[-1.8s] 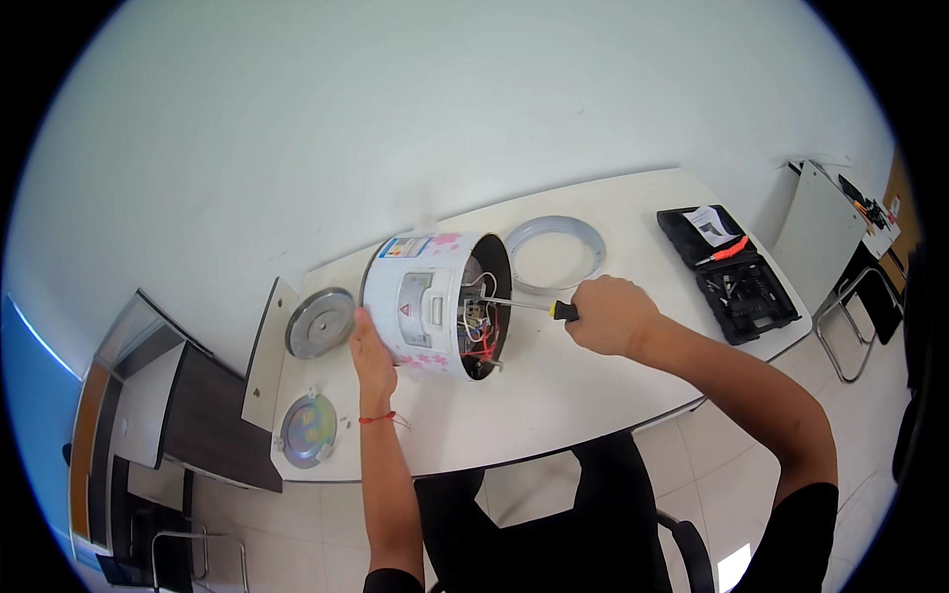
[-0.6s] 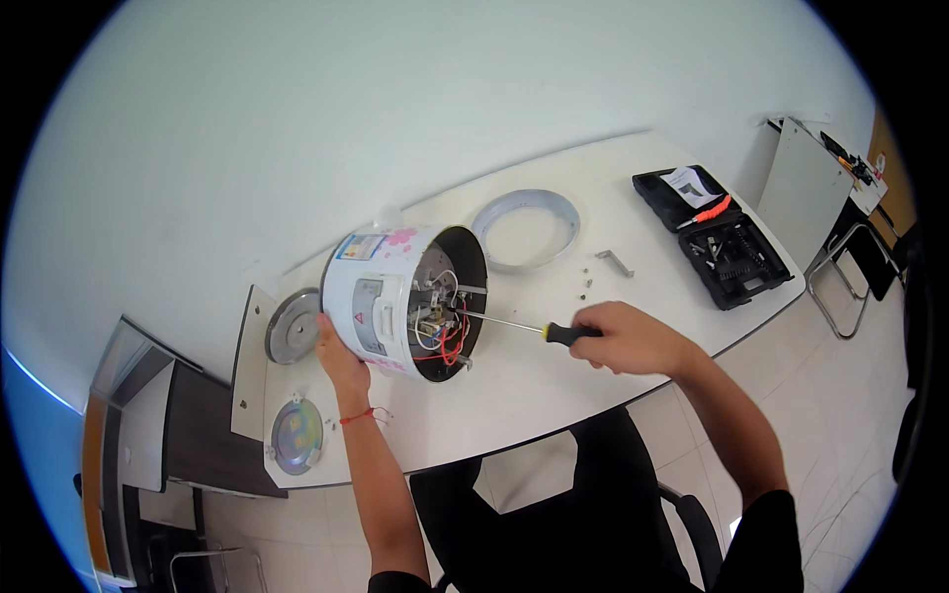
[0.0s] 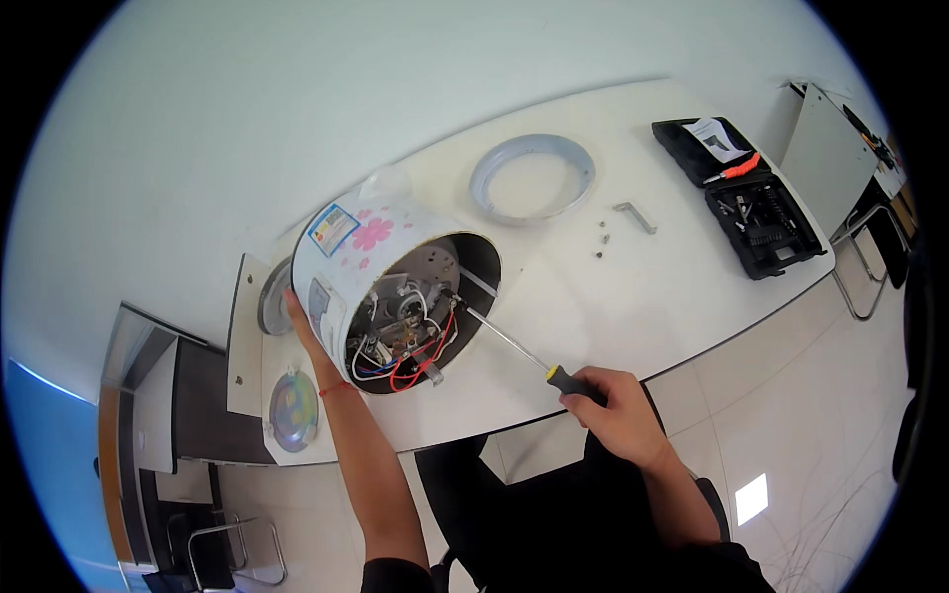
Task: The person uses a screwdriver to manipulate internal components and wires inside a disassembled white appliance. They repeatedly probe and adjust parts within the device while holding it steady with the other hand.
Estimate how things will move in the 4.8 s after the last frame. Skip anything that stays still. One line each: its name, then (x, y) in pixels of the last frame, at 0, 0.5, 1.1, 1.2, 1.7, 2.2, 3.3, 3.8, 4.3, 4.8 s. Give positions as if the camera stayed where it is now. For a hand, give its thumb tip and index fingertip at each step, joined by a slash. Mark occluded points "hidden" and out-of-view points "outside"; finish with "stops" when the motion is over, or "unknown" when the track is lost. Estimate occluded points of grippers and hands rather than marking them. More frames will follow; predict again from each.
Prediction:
white floral rice cooker: (394, 296) (396, 295) (397, 294) (397, 294) (400, 294) (404, 288) (405, 284) stops
black and yellow screwdriver: (550, 372) (549, 374) (549, 374) (550, 373) (564, 361) (564, 355) (562, 331) (560, 331) (563, 321) (564, 299)
right hand: (570, 399)/(574, 405) (568, 400)/(574, 408) (569, 399)/(575, 410) (569, 399)/(575, 409) (591, 380)/(574, 368) (598, 366)/(580, 374) (609, 333)/(609, 352) (606, 341)/(609, 340) (582, 343)/(610, 350) (616, 298)/(592, 298)

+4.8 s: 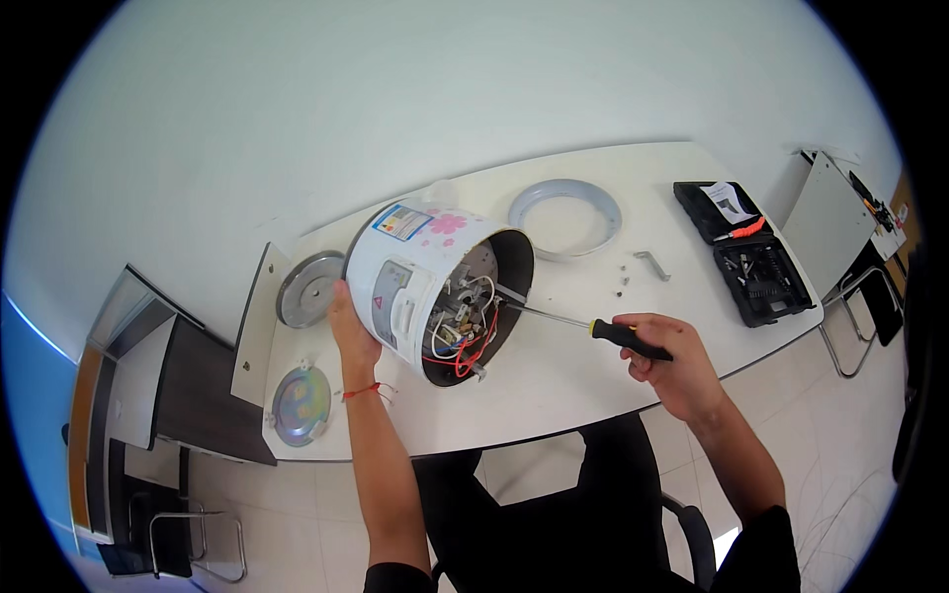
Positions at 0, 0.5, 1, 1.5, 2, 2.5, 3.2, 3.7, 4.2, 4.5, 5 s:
right hand: (637, 329)/(615, 328) (619, 355)/(618, 352) (626, 353)/(622, 345) (630, 356)/(630, 331) (644, 342)/(648, 321) (654, 335)/(641, 314) (650, 343)/(630, 332) (645, 345)/(631, 337) (646, 346)/(631, 335) stops

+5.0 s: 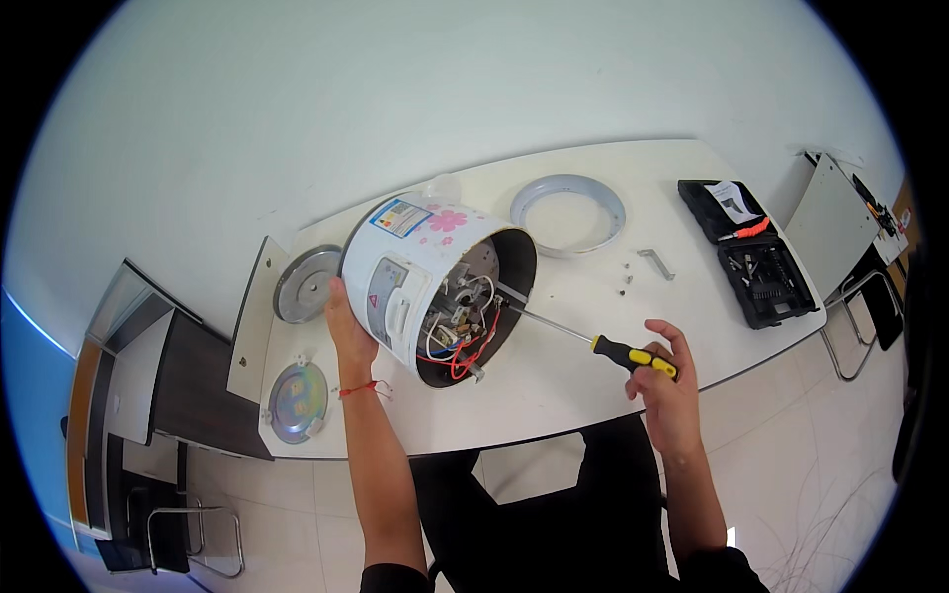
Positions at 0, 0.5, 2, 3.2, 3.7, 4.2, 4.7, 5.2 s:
black and yellow screwdriver: (595, 342) (587, 349) (587, 349) (606, 325) (510, 306) (519, 294) (552, 318) (583, 318)
right hand: (650, 345)/(637, 330) (645, 353)/(625, 341) (635, 361)/(635, 338) (555, 330)/(560, 340) (500, 305)/(509, 293) (503, 304)/(512, 300) (537, 333)/(547, 334) (548, 340)/(549, 343)

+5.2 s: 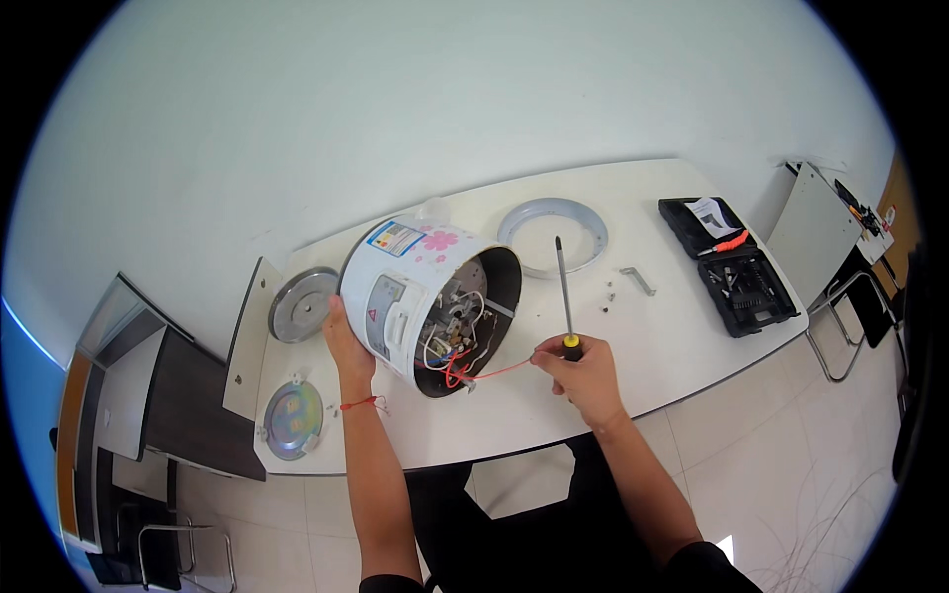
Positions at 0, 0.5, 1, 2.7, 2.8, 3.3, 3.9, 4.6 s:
black and yellow screwdriver: (571, 334) (548, 341) (640, 287) (535, 423) (534, 424) (529, 429) (524, 435) (547, 412)
small silver screw: (531, 359) hidden hidden (628, 301) stops
left hand: (327, 297)/(359, 288) (327, 296)/(360, 288) (329, 296)/(360, 287) (318, 292)/(349, 272) stops
right hand: (538, 356)/(539, 359) (524, 361)/(526, 357) (628, 306)/(633, 304) (552, 451)/(550, 432) (549, 453)/(548, 434) (543, 460)/(549, 435) (538, 475)/(543, 435) (600, 421)/(570, 428)

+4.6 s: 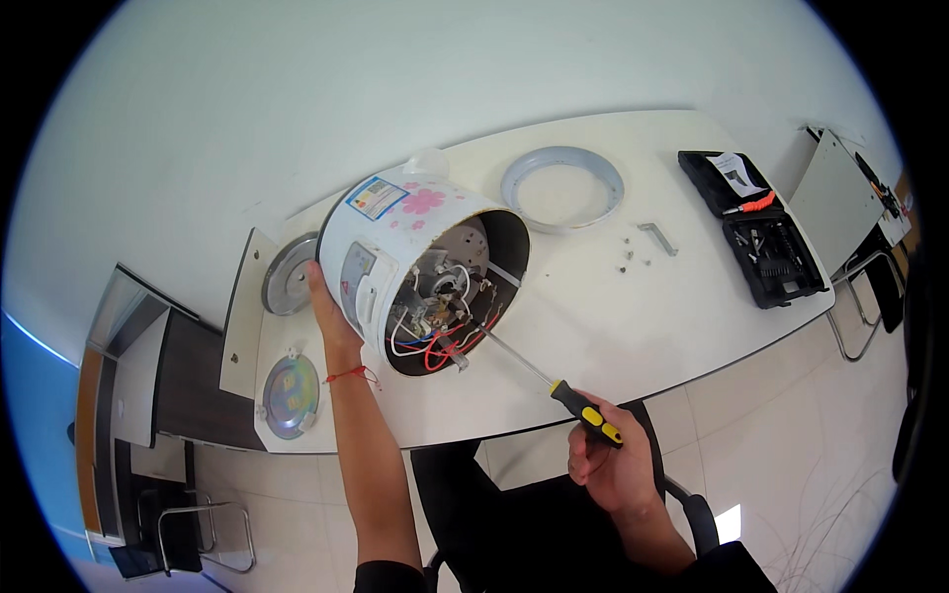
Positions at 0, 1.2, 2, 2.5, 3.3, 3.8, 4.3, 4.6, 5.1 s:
black and yellow screwdriver: (556, 387) (554, 368) (557, 376) (549, 382) (553, 382) (546, 388) (555, 383) (553, 387) (546, 392)
right hand: (614, 399)/(582, 404) (594, 398)/(604, 373) (598, 402)/(615, 367) (588, 411)/(603, 377) (600, 407)/(598, 385) (583, 422)/(601, 386) (600, 411)/(599, 388) (609, 407)/(613, 381) (575, 425)/(582, 397)

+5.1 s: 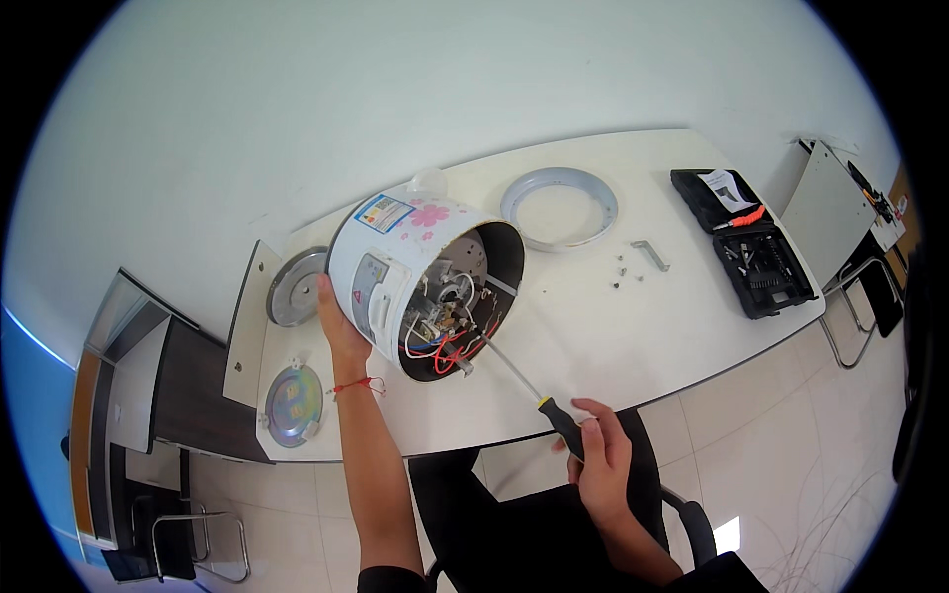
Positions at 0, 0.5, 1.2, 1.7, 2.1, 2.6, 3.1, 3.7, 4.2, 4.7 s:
black and yellow screwdriver: (544, 402) (543, 402) (550, 397) (553, 403) (571, 410) (576, 431) (572, 438) (593, 440) (628, 431) (597, 437)
small silver screw: hidden hidden hidden hidden (492, 336) (490, 366) (488, 372) (514, 368) (536, 373) (517, 359)
right hand: (571, 433)/(578, 406) (559, 443)/(563, 418) (572, 425)/(577, 402) (575, 435)/(580, 413) (592, 438)/(590, 422) (606, 449)/(587, 448) (602, 464)/(587, 458) (622, 460)/(605, 451) (662, 441)/(635, 450) (623, 461)/(606, 448)

